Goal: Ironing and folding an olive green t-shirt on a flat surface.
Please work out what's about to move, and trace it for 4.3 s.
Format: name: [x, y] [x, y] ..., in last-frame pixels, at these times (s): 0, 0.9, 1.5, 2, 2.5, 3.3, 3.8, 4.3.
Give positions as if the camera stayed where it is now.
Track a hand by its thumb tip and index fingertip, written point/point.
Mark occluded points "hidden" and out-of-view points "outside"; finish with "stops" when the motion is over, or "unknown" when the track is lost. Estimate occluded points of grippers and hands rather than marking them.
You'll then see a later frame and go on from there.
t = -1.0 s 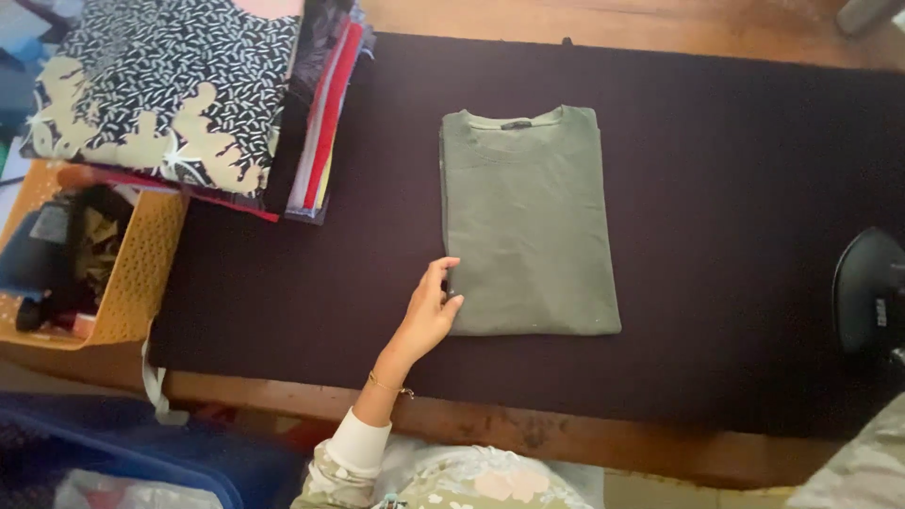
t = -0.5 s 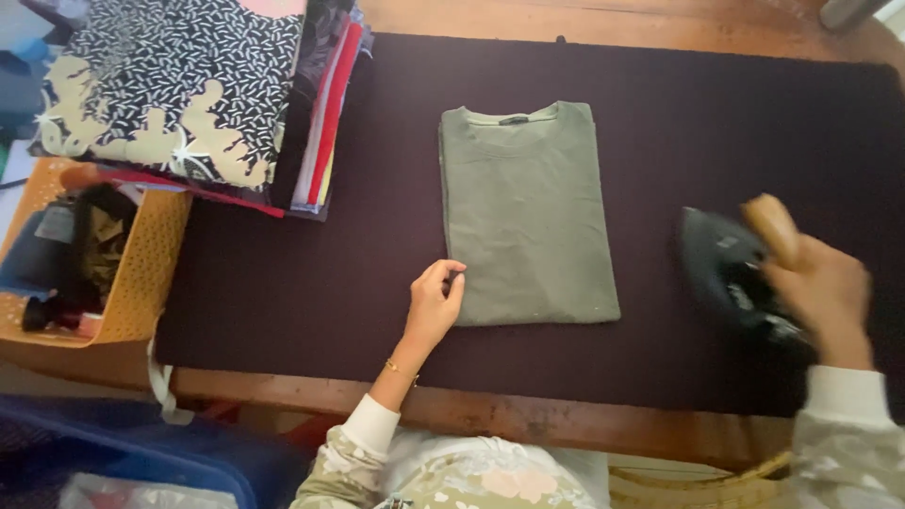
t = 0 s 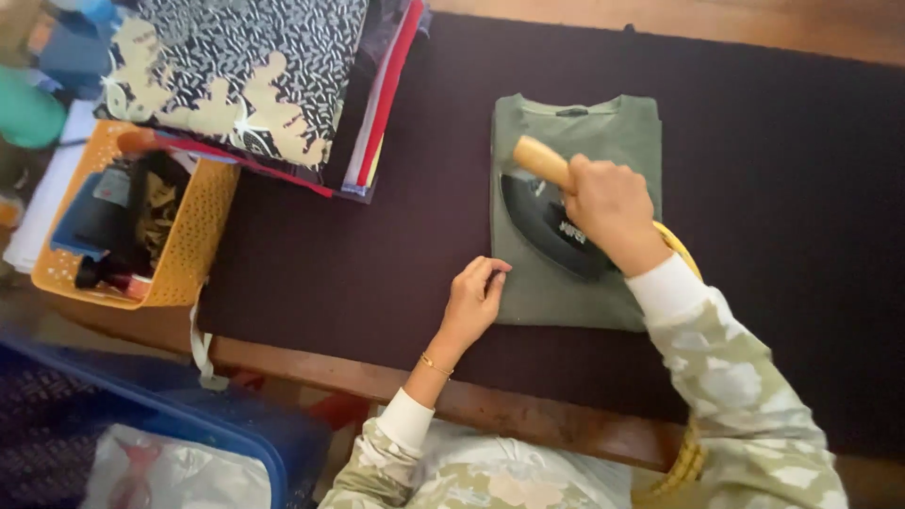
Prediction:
olive green t-shirt: [573, 205] [573, 205] [573, 205] [573, 205] [570, 205] [259, 12] [257, 41] [225, 26]
black iron with wooden handle: [561, 216] [575, 277] [677, 192] [784, 205] [767, 212] stops
left hand: [498, 276]/[509, 273] [496, 277]/[495, 275] [500, 274]/[501, 276] [513, 257]/[496, 237] [533, 224]/[522, 194] [132, 67]/[132, 33] [154, 80]/[115, 37] [214, 154]/[245, 96]
right hand: [576, 191]/[584, 191] [591, 259]/[604, 258] [707, 176]/[729, 167] [804, 176]/[839, 151] [598, 169]/[610, 156] [320, 35]/outside [411, 139]/[404, 143] [357, 168]/[359, 133]

